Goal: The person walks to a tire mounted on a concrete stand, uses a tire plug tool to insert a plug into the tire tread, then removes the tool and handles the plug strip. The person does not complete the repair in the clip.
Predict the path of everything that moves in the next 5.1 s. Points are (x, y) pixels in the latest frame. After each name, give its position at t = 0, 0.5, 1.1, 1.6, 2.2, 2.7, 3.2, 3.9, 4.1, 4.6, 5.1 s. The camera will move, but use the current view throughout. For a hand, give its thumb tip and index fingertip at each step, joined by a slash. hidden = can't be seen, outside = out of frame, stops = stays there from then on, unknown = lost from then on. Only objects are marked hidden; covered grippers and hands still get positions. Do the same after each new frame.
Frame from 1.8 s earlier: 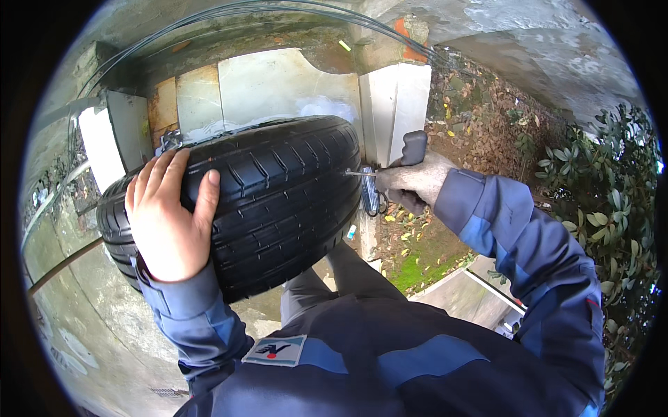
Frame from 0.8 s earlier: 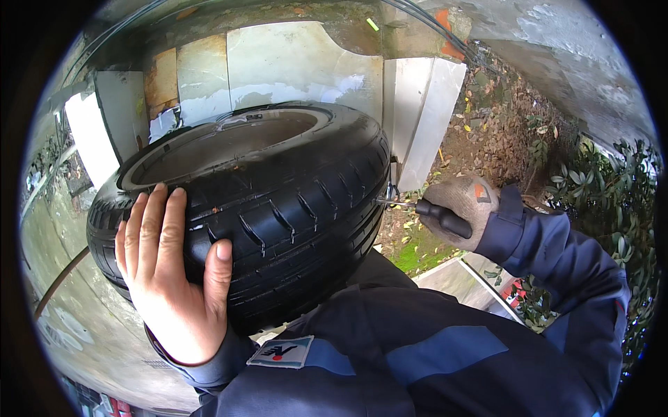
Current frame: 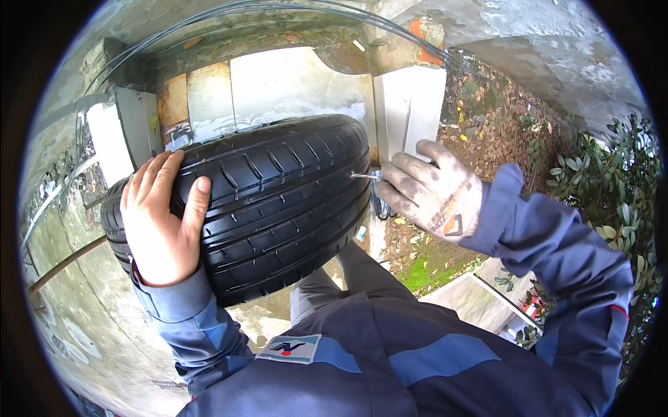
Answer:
black car tire on silver rim: (245, 205) (238, 184) (260, 199) (247, 187) (261, 193) (250, 212) (256, 213) (253, 194) (253, 192) (251, 197) (248, 214)
tire reamer with large black pistol grip: (402, 182) (413, 211) (410, 183) (411, 206) (411, 183) (400, 175) (397, 180) (381, 156) (379, 159) (375, 165) (377, 191)
left hand: (201, 179)/(174, 153) (219, 207)/(180, 170) (197, 197)/(172, 167) (210, 208)/(174, 173) (191, 187)/(168, 158) (204, 181)/(177, 157) (201, 167)/(176, 151) (193, 150)/(170, 137) (192, 149)/(170, 135) (199, 152)/(173, 138) (206, 175)/(181, 152)
right hand: (411, 205)/(390, 184) (413, 212)/(391, 188) (416, 173)/(405, 148) (410, 193)/(409, 186) (416, 169)/(415, 153) (382, 150)/(386, 168) (389, 171)/(389, 191) (387, 144)/(389, 144) (377, 158)/(387, 145) (387, 167)/(374, 153) (376, 209)/(377, 185)

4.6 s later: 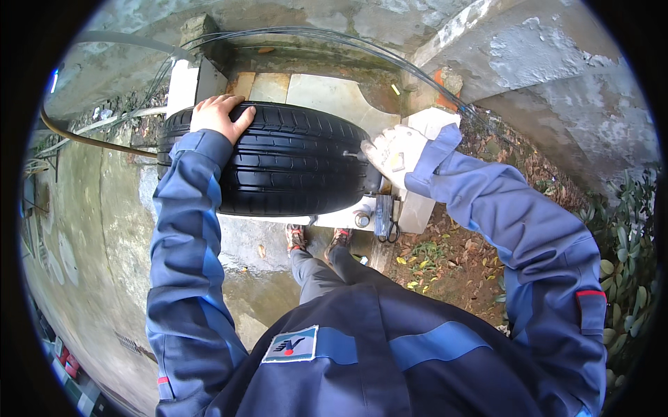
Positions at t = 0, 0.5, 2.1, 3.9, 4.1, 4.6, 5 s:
black car tire on silver rim: (273, 158) (266, 161) (266, 154) (266, 171) (265, 168) stops
tire reamer with large black pistol grip: (371, 157) (372, 188) (368, 190) (335, 184) (345, 175) (346, 177) (353, 176)
left hand: (252, 110)/(238, 97) (250, 123)/(240, 105) (247, 133)/(238, 112) (225, 139)/(221, 122) (230, 134)/(225, 118) stops
right hand: (379, 160)/(372, 150) (367, 201)/(374, 185) (365, 180)/(365, 182) (329, 190)/(335, 191) (332, 177)/(340, 186) (333, 185)/(337, 191) (338, 182)/(336, 189)

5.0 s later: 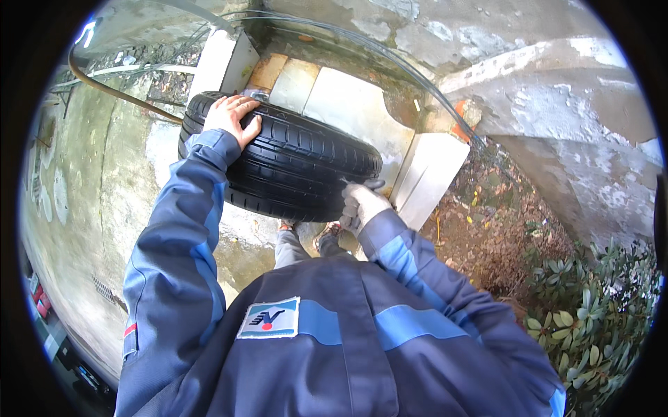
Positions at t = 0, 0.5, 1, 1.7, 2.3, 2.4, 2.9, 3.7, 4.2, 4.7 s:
black car tire on silver rim: (281, 156) (280, 158) (281, 157) (285, 155) (281, 168) (280, 166) (275, 173) (288, 157) stops
tire reamer with large black pistol grip: (361, 187) (361, 189) (357, 195) (362, 176) (318, 252) stops
left hand: (257, 119)/(254, 102) (256, 123)/(253, 105) (255, 122)/(252, 106) (249, 104)/(246, 92) (218, 123)/(220, 108) (215, 127)/(217, 111) (206, 175)/(208, 156) (245, 207)/(241, 191) (228, 196)/(227, 181) (231, 216)/(230, 204)
right hand: (347, 188)/(343, 194) (347, 197)/(350, 204) (350, 204)/(355, 202) (348, 190)/(355, 179) (421, 257)/(393, 261) (423, 260)/(393, 262) (386, 252)/(376, 263) (312, 225)/(302, 216) (299, 236)/(284, 235) (335, 265)/(331, 265)

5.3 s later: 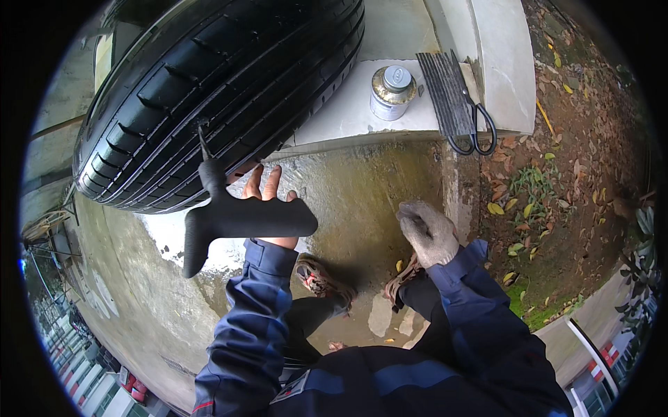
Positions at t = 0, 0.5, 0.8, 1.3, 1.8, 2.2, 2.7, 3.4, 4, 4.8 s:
sheet of tire plug strips: (445, 94) (445, 94) (445, 94) (445, 93) (468, 99) (395, 176) (395, 210) (389, 222) (390, 233) (387, 237)
small black-handled plug insertion tool: hidden (284, 124) (295, 130) (301, 142) stops
left hand: (290, 192)/(274, 167) (284, 145)/(276, 128) (304, 150)/(292, 131) (374, 220)/(377, 199) (369, 213)/(366, 198) (370, 204)/(357, 193) (366, 217)/(373, 207) (382, 252)/(372, 245) (379, 254)/(375, 246) (375, 261)/(374, 253)
right hand: (401, 220)/(401, 206) (404, 236)/(403, 218) (428, 239)/(428, 218) (429, 129)/(464, 95) (494, 141)/(494, 137) (423, 225)/(421, 215) (395, 231)/(405, 216) (389, 260)/(388, 237) (385, 257)/(388, 235) (387, 257)/(394, 239)

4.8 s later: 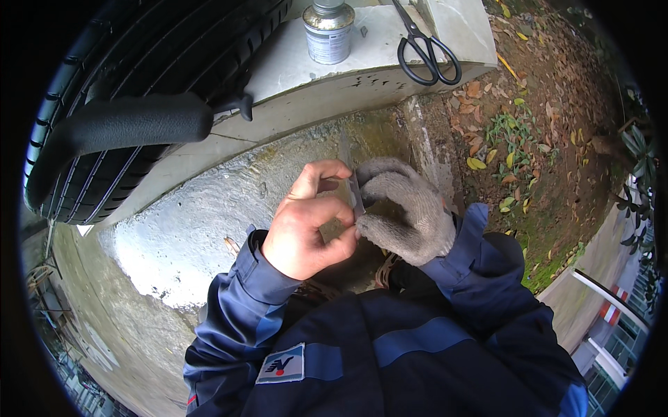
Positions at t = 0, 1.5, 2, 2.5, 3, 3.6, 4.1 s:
sheet of tire plug strips: (356, 190) (350, 192) (349, 220) (349, 230) (349, 231) (354, 191) (312, 168)
left hand: (350, 233)/(346, 223) (346, 228)/(337, 231) (343, 242)/(338, 244) (344, 250)/(340, 251) (339, 249)/(340, 249) (340, 230)/(347, 228) (339, 229)/(342, 227)
right hand: (364, 223)/(367, 198) (367, 225)/(363, 212) (365, 242)/(366, 228) (362, 245)/(363, 236) (361, 244)/(362, 235) (352, 237)/(357, 213) (355, 228)/(356, 206)

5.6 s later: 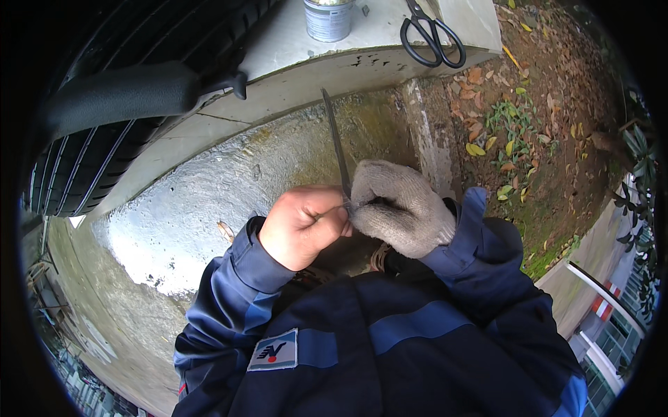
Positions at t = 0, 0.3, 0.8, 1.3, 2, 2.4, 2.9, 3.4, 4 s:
sheet of tire plug strips: (338, 154) (329, 155) (343, 150) (352, 162) (346, 163) (346, 157) (340, 158) (338, 151) (349, 178)
left hand: (341, 215)/(340, 230) (339, 218)/(335, 229) (342, 227)/(332, 228) (340, 223)/(332, 244) (353, 242)/(339, 245) (347, 228)/(337, 246) (328, 222)/(324, 248) (354, 225)/(334, 233) (345, 238)/(326, 261)
right hand: (361, 217)/(366, 209) (356, 218)/(361, 211) (355, 218)/(366, 213) (358, 222)/(355, 237) (357, 231)/(364, 238) (361, 229)/(363, 234) (364, 231)/(363, 244) (361, 234)/(368, 222) (364, 240)/(375, 255)

